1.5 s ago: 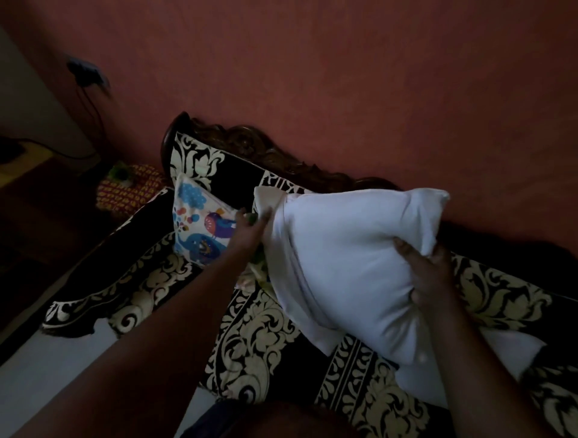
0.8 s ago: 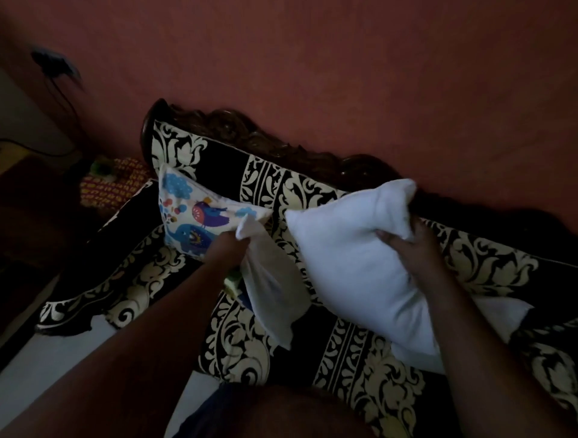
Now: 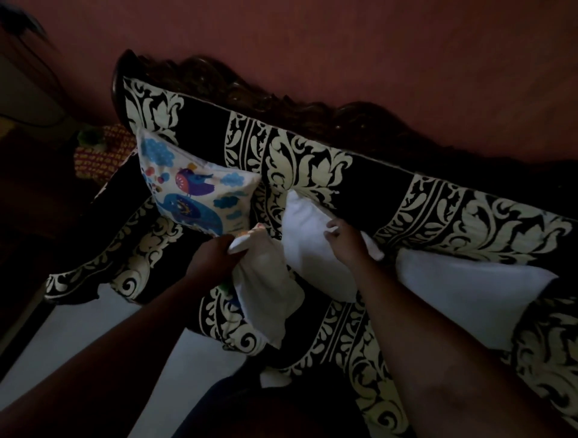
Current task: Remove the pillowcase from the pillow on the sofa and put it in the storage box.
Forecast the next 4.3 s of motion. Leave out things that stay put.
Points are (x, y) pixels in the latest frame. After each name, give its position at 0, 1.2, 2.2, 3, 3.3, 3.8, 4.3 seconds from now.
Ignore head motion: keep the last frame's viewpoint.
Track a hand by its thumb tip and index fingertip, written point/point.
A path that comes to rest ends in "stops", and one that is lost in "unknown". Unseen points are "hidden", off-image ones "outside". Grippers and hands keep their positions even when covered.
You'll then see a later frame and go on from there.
pillowcase with blue and yellow print: (265, 287) outside outside outside outside outside outside
left hand: (245, 245)/(241, 246) outside/(450, 430) unknown
right hand: (325, 236)/(327, 233) outside outside unknown

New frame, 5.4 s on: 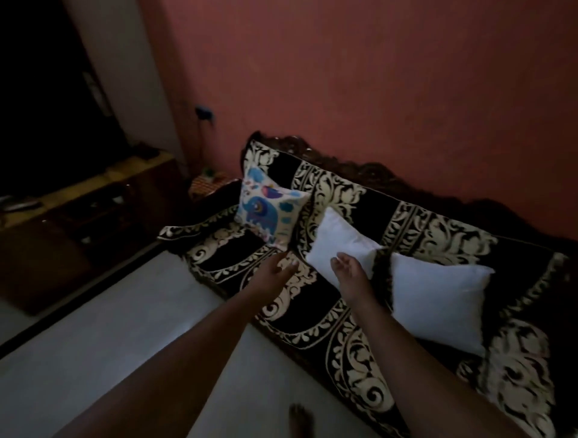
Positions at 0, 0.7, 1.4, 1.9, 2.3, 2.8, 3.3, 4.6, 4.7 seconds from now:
pillowcase with blue elephant and cloud print: (269, 208) (269, 208) (269, 208) (269, 206) (274, 219) (263, 228) (255, 194) (220, 189) (222, 185)
left hand: (300, 262)/(290, 255) (216, 195)/(211, 200) (206, 167)/(203, 173) (231, 172)/(226, 176) (237, 184)/(234, 188) (227, 193)/(223, 195) (227, 144)/(233, 142) (218, 148)/(213, 155) (215, 147)/(209, 152)
right hand: (330, 260)/(334, 256) (248, 195)/(254, 196) (237, 173)/(243, 174) (257, 179)/(265, 177) (263, 201)/(279, 189) (245, 201)/(249, 203) (242, 166)/(242, 167) (211, 147)/(221, 148) (219, 150)/(223, 149)

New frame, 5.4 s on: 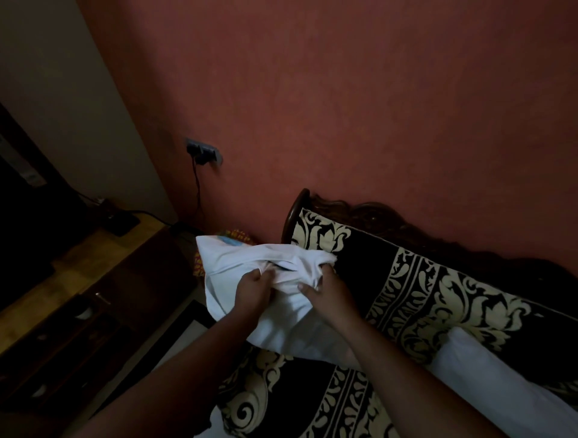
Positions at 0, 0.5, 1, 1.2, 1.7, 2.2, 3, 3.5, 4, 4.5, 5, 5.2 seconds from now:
pillowcase with blue elephant and cloud print: (275, 298) (269, 295) (264, 296) (272, 318) (285, 323) (285, 319) (300, 312) (289, 331) (281, 338) (290, 331) (284, 315) (288, 316)
white pillow: hidden hidden hidden hidden hidden hidden (301, 294) (293, 291) (284, 293) (281, 288) (323, 262) (331, 263)
left hand: (270, 270)/(271, 291) (259, 272)/(256, 289) (278, 278)/(268, 304) (276, 279)/(265, 300) (302, 307)/(296, 317) (253, 278)/(241, 277) (270, 253)/(268, 249) (254, 234)/(254, 236) (242, 238)/(245, 240) (249, 231)/(250, 245) (230, 243)/(235, 259) (240, 253)/(241, 262)
right hand: (296, 285)/(314, 270) (313, 262)/(318, 264) (318, 297)/(330, 288) (285, 266)/(297, 244) (271, 289)/(297, 282) (285, 294)/(297, 296) (323, 259)/(329, 261) (288, 274)/(312, 262) (267, 288)/(290, 256) (272, 284)/(284, 275) (320, 253)/(327, 249) (331, 253)/(337, 244)

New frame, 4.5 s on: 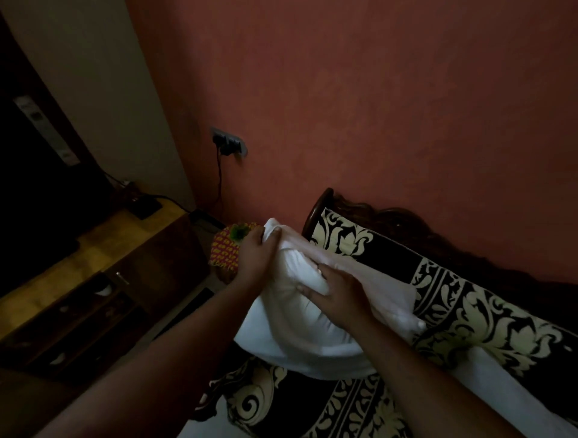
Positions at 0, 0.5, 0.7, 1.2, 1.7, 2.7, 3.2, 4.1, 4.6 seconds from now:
pillowcase with blue elephant and cloud print: (312, 334) (304, 315) (307, 317) (297, 299) (295, 298) (288, 292) (296, 259) (302, 269) (283, 268)
white pillow: (305, 289) (351, 267) (359, 269) (359, 276) (360, 280) (370, 279) (377, 267) (372, 267) (353, 251)
left hand: (277, 228)/(276, 242) (255, 238)/(258, 254) (264, 249)/(263, 258) (256, 242)/(257, 247) (246, 250)/(244, 256) (242, 252)/(241, 257) (316, 274)/(279, 260) (285, 247)/(276, 245) (256, 246)/(250, 254)
right hand: (297, 284)/(309, 275) (349, 258)/(355, 253) (359, 258)/(366, 249) (343, 256)/(363, 248) (353, 256)/(368, 244) (403, 240)/(426, 235) (418, 228)/(419, 234) (337, 274)/(381, 268) (331, 286)/(356, 255)

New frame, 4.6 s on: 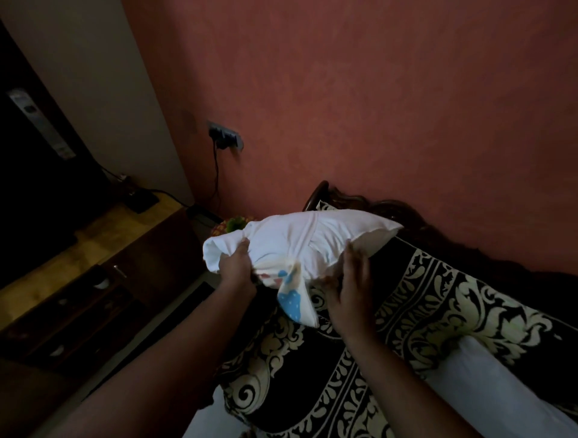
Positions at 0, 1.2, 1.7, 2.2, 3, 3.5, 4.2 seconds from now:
pillowcase with blue elephant and cloud print: (275, 257) (280, 296) (280, 316) (268, 337) (292, 314) (294, 331) (293, 386)
white pillow: (343, 239) (356, 287) (345, 291) (353, 312) (337, 332) (311, 342) (311, 342)
left hand: (249, 236)/(243, 244) (241, 253)/(230, 262) (289, 277)/(264, 264) (250, 286)/(242, 293) (299, 283)/(287, 288) (308, 296)/(293, 305) (254, 340)/(250, 315)
right hand: (319, 273)/(345, 243) (377, 233)/(382, 255) (380, 241)/(382, 260) (416, 264)/(413, 282) (364, 290)/(362, 293) (309, 334)/(311, 305) (403, 340)/(398, 344)

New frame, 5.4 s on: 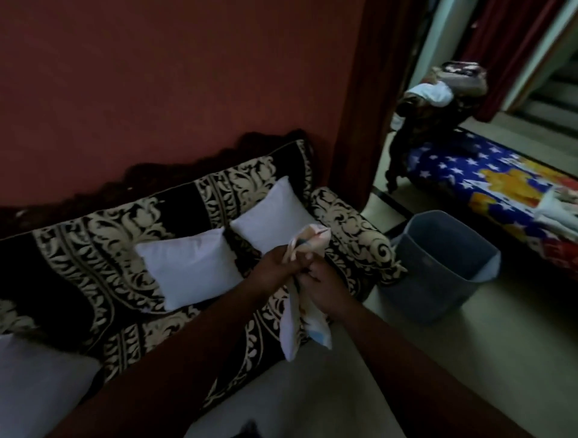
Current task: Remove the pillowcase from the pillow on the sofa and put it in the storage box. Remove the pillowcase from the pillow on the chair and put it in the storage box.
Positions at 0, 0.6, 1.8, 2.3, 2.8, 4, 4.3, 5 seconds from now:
pillowcase with blue elephant and cloud print: (304, 289) (415, 230) (519, 198) (487, 210) (495, 216) hidden hidden hidden
left hand: (310, 256)/(310, 261) (417, 206)/(427, 207) (516, 199)/(515, 196) (486, 214)/(484, 212) (520, 202)/(513, 202) outside unknown
right hand: (298, 269)/(291, 262) (458, 236)/(462, 228) (522, 198)/(522, 196) (487, 212)/(487, 210) (541, 209)/(545, 217) unknown

